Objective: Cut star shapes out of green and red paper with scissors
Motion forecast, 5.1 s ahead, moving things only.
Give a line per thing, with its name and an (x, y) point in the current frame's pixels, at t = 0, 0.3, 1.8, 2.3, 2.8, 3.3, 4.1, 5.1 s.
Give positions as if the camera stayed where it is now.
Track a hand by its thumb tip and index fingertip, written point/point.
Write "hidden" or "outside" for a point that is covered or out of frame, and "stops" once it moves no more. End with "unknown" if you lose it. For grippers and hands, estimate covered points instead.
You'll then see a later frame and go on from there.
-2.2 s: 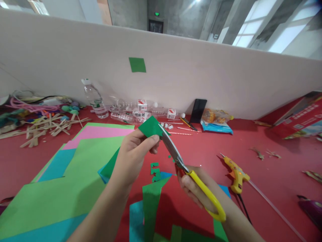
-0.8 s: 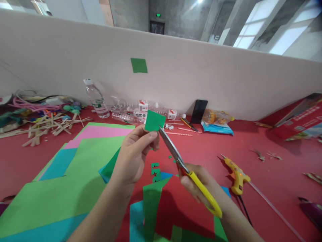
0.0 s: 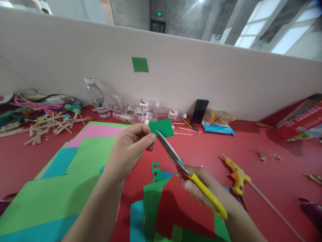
left hand: (155, 135)/(151, 141) (156, 136)/(150, 141) (156, 135)/(153, 138) (156, 135)/(152, 138) (152, 131)/(151, 132) (147, 128)/(147, 133) (150, 130)/(151, 137) (156, 131)/(155, 138)

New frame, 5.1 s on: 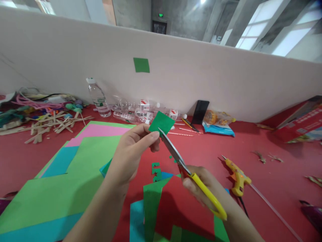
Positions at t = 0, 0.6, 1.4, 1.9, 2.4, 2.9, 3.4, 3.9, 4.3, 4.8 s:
small green paper piece: (162, 124) (165, 128) (165, 127) (166, 128) (169, 126) (167, 130) (164, 137) (168, 132) (165, 128) (164, 131)
left hand: (157, 132)/(156, 138) (157, 134)/(157, 137) (158, 134)/(157, 139) (158, 135)/(157, 141) (166, 137)/(162, 142) (163, 137)/(157, 141) (158, 146)/(154, 148) (165, 138)/(160, 144) (158, 132)/(157, 137) (158, 137)/(157, 141)
right hand: (182, 178)/(192, 187) (186, 182)/(191, 191) (184, 180)/(191, 191) (184, 180)/(193, 190) (177, 175)/(184, 184) (181, 181)/(188, 189) (183, 180)/(196, 188) (181, 174)/(188, 186) stops

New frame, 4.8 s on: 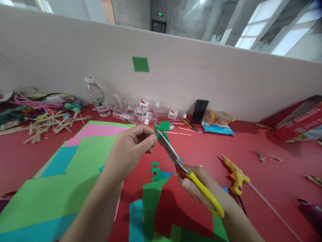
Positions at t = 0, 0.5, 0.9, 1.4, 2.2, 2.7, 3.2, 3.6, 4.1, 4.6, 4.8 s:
yellow-handled scissors: (185, 171) (185, 171) (185, 171) (185, 171) (186, 171) (187, 171) (187, 171) (187, 171) (187, 170) (188, 170) (198, 161)
small green paper piece: (163, 130) (162, 131) (162, 132) (162, 132) (166, 132) (168, 132) (168, 132) (167, 131) (166, 131) (165, 130) (169, 134)
left hand: (156, 137)/(156, 141) (158, 137)/(156, 141) (157, 138)/(156, 142) (157, 137)/(156, 141) (158, 137)/(156, 143) (159, 136)/(157, 141) (161, 135)/(157, 140) (161, 135)/(158, 140) (161, 136)/(158, 139) (159, 136)/(157, 139) (164, 139)/(160, 142)
right hand: (180, 180)/(189, 187) (179, 177)/(190, 187) (180, 177)/(190, 186) (181, 177)/(190, 186) (182, 177)/(191, 186) (184, 177)/(193, 187) (184, 177)/(192, 187) (184, 176)/(193, 187) (183, 177)/(193, 188) (183, 176)/(193, 186) (189, 163)/(190, 174)

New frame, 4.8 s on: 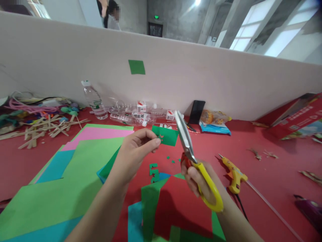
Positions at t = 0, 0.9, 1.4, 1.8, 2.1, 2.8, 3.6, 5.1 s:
yellow-handled scissors: (194, 161) (205, 135) (199, 139) (201, 139) (192, 149) (180, 166) (178, 166) (184, 164)
small green paper piece: (165, 135) (185, 142) (178, 150) (177, 148) (159, 132) (147, 128) (146, 128) (150, 129)
left hand: (161, 140)/(157, 144) (174, 158)/(167, 161) (178, 153)/(174, 154) (182, 156)/(178, 160) (164, 138)/(160, 142) (151, 135)/(150, 139) (150, 135)/(151, 137) (154, 136)/(151, 140)
right hand: (185, 163)/(187, 174) (191, 142)/(197, 149) (186, 149)/(192, 153) (183, 149)/(190, 157) (183, 161)/(187, 165) (175, 182)/(177, 180) (170, 173)/(177, 183) (179, 172)/(186, 182)

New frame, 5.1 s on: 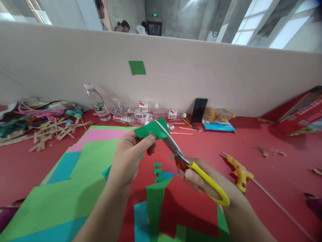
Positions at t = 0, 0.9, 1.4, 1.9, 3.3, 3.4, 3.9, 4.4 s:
yellow-handled scissors: (187, 163) (183, 165) (183, 164) (185, 164) (179, 165) stops
small green paper piece: (152, 130) (149, 134) (149, 133) (153, 131) (145, 119) (147, 120) (151, 123) (151, 124)
left hand: (156, 136)/(154, 141) (155, 136)/(153, 139) (155, 135)/(153, 139) (160, 136)/(155, 142) (148, 131)/(148, 135) (149, 133)/(148, 137) (151, 134)/(147, 142) (151, 134)/(146, 142)
right hand: (183, 172)/(190, 181) (177, 170)/(185, 182) (176, 170)/(187, 181) (178, 169)/(188, 177) (170, 173)/(182, 179) (171, 176)/(183, 180) (173, 174)/(182, 179) (174, 171)/(184, 179)

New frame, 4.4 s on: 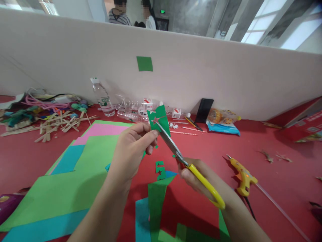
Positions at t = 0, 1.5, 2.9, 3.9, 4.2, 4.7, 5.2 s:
small green paper piece: (159, 120) (158, 120) (156, 121) (156, 122) (157, 121) (157, 115) (160, 113)
left hand: (158, 131)/(153, 138) (159, 131)/(154, 138) (160, 127)/(158, 130) (160, 127)/(157, 131) (159, 127)/(159, 131) (160, 125)/(158, 132) (154, 123)/(155, 129)
right hand: (180, 169)/(188, 179) (181, 170)/(191, 177) (180, 169)/(184, 181) (180, 168)/(189, 181) (181, 169)/(189, 181) (180, 167)/(186, 179) (171, 168)/(184, 179)

